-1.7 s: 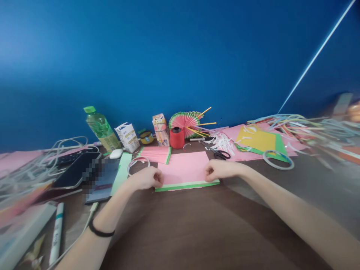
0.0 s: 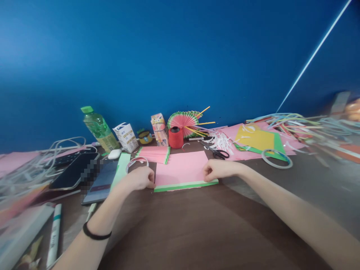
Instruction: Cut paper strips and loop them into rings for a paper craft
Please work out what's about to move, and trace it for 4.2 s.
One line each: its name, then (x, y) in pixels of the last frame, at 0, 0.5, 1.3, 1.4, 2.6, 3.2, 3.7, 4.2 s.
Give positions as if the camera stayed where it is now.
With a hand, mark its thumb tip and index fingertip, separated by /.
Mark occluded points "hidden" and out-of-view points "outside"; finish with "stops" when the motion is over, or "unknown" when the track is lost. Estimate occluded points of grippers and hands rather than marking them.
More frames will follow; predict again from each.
left hand: (155, 188)/(151, 187) (164, 184)/(160, 188) (169, 184)/(163, 191) (168, 184)/(165, 191) (181, 183)/(180, 186) (184, 183)/(187, 185) (182, 184)/(193, 183) (195, 195)/(202, 179)

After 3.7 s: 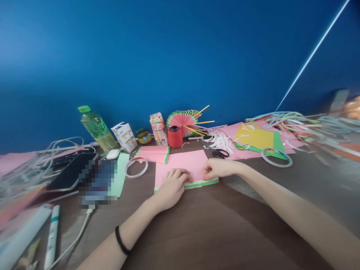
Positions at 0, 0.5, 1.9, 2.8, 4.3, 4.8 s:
pink paper sheet with green edge: (184, 166) (185, 165) hidden (186, 168) (190, 175) (190, 175)
green paper strip: (120, 174) (120, 174) (120, 174) (120, 174) (113, 182) (113, 176)
left hand: (181, 184)/(193, 183) (194, 195)/(201, 178) unknown
right hand: (205, 180)/(210, 180) (206, 180)/(210, 180) (220, 178)/(224, 172) (207, 180)/(217, 175) (214, 186)/(224, 178) (214, 187)/(224, 178)

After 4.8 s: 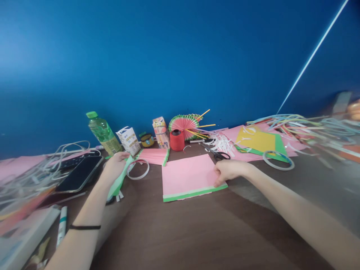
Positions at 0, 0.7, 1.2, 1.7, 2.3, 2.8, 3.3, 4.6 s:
pink paper sheet with green edge: (191, 177) (191, 177) (191, 177) (191, 177) (185, 170) (184, 170) (198, 186) (193, 191)
green paper strip: (121, 178) (123, 177) (121, 168) (122, 166) (141, 150) (154, 158) (158, 162) (160, 155)
black-handled scissors: (219, 155) (219, 155) (219, 155) (219, 155) (219, 155) (219, 155) (219, 155) (221, 144)
left hand: (125, 162)/(129, 156) (125, 167)/(124, 161) (117, 170)/(114, 166) (120, 168)/(119, 170) (143, 149)/(142, 150) (160, 155)/(157, 155) (162, 155)/(159, 156) (165, 158)/(166, 155)
right hand: (214, 188)/(223, 180) (215, 188)/(224, 179) (215, 188)/(224, 180) (214, 188)/(224, 180) (212, 170)/(217, 172) (203, 182)/(189, 169) (215, 193)/(203, 190) (228, 150)/(223, 147)

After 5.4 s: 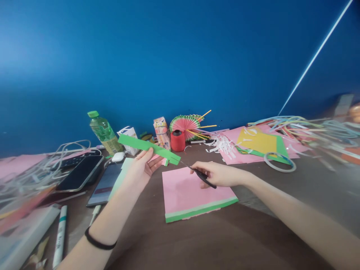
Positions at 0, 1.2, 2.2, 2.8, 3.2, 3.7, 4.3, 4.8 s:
left hand: (154, 150)/(152, 151) (156, 153)/(155, 153) (157, 152)/(156, 153) (157, 153)/(155, 153) (156, 153)/(155, 153) (156, 152)/(155, 153) (159, 153)/(155, 157) (162, 155)/(159, 156)
right hand: (199, 188)/(192, 174) (197, 183)/(191, 173) (198, 183)/(191, 174) (198, 184)/(192, 175) (198, 183)/(193, 176) (199, 178)/(192, 174) (199, 177)/(193, 173) (200, 180)/(194, 177)

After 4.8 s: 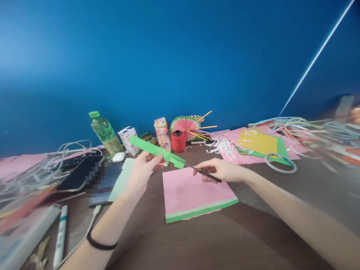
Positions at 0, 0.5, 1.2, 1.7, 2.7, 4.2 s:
green paper strip: (157, 151) (163, 155) (168, 157) (168, 157) (169, 157) (177, 163)
left hand: (164, 156)/(160, 156) (170, 160)/(166, 158) (175, 161)/(171, 160) (175, 161)/(170, 159) (168, 155)/(168, 158) (179, 163)/(180, 166)
right hand: (201, 180)/(195, 177) (198, 181)/(191, 178) (196, 181)/(188, 176) (197, 180)/(187, 173) (198, 177)/(190, 174) (195, 180)/(186, 176)

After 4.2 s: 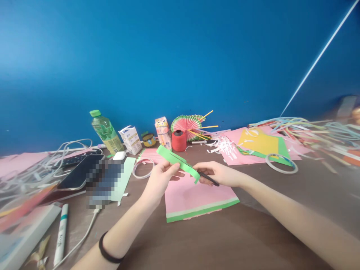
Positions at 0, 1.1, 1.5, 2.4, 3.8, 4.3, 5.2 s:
green paper strip: (179, 163) (181, 164) (199, 181) (203, 182) (200, 185) (194, 174) (181, 170)
black-handled scissors: (200, 173) (200, 172) (200, 172) (199, 173) (200, 174) (200, 166) (196, 164)
left hand: (181, 163)/(182, 166) (174, 158)/(176, 163) (184, 165)/(185, 170) (183, 167)/(185, 173) (181, 164)/(185, 170) (175, 159)/(176, 164) (186, 175)/(186, 165)
right hand: (198, 180)/(189, 176) (200, 179)/(192, 177) (199, 180)/(189, 177) (198, 178)/(187, 175) (199, 180)/(185, 172) (200, 172)/(195, 173) (195, 178)/(191, 170)

